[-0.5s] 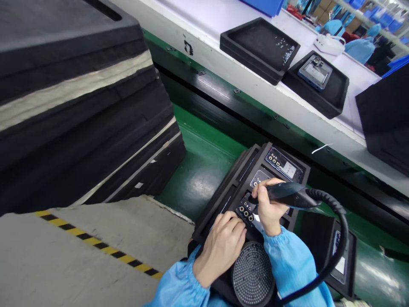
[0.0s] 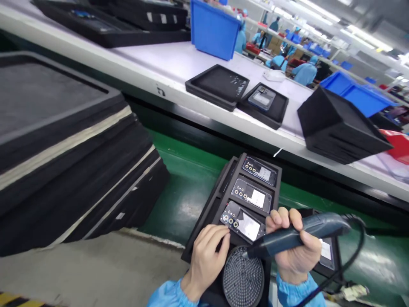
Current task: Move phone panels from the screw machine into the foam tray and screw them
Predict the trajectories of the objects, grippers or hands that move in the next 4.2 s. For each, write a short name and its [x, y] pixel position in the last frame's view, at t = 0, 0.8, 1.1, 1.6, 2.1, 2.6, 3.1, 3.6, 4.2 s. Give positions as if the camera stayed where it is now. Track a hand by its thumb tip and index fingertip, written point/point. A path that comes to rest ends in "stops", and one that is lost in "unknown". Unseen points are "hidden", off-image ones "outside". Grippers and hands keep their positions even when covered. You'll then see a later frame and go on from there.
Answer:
dark teal corded electric screwdriver: [297, 235] outside outside outside outside outside [173, 226] [177, 190] [178, 190]
left hand: [225, 235]/[231, 234] outside outside [149, 265]/[140, 265] unknown
right hand: [302, 234]/[298, 232] outside outside outside outside [285, 303]/[270, 296] [264, 275]/[268, 254] [245, 304]/[255, 288] [254, 305]/[257, 301]

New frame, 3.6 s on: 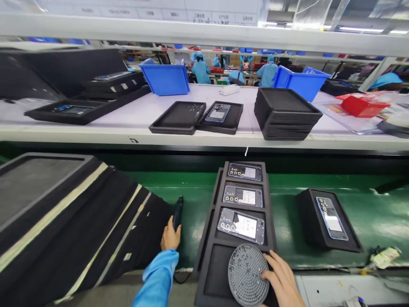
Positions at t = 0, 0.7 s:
left hand: [179, 223]/[171, 217] [193, 229]/[196, 222]
right hand: [260, 301]/[264, 282] [257, 294]/[263, 291]

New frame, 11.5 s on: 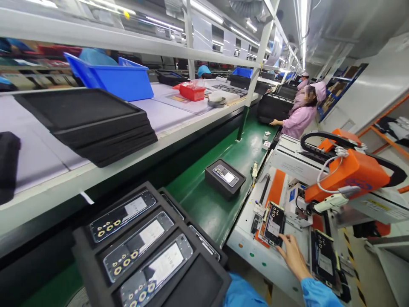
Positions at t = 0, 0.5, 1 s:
right hand: [279, 244]/[278, 236] [286, 233]/[285, 229] unknown

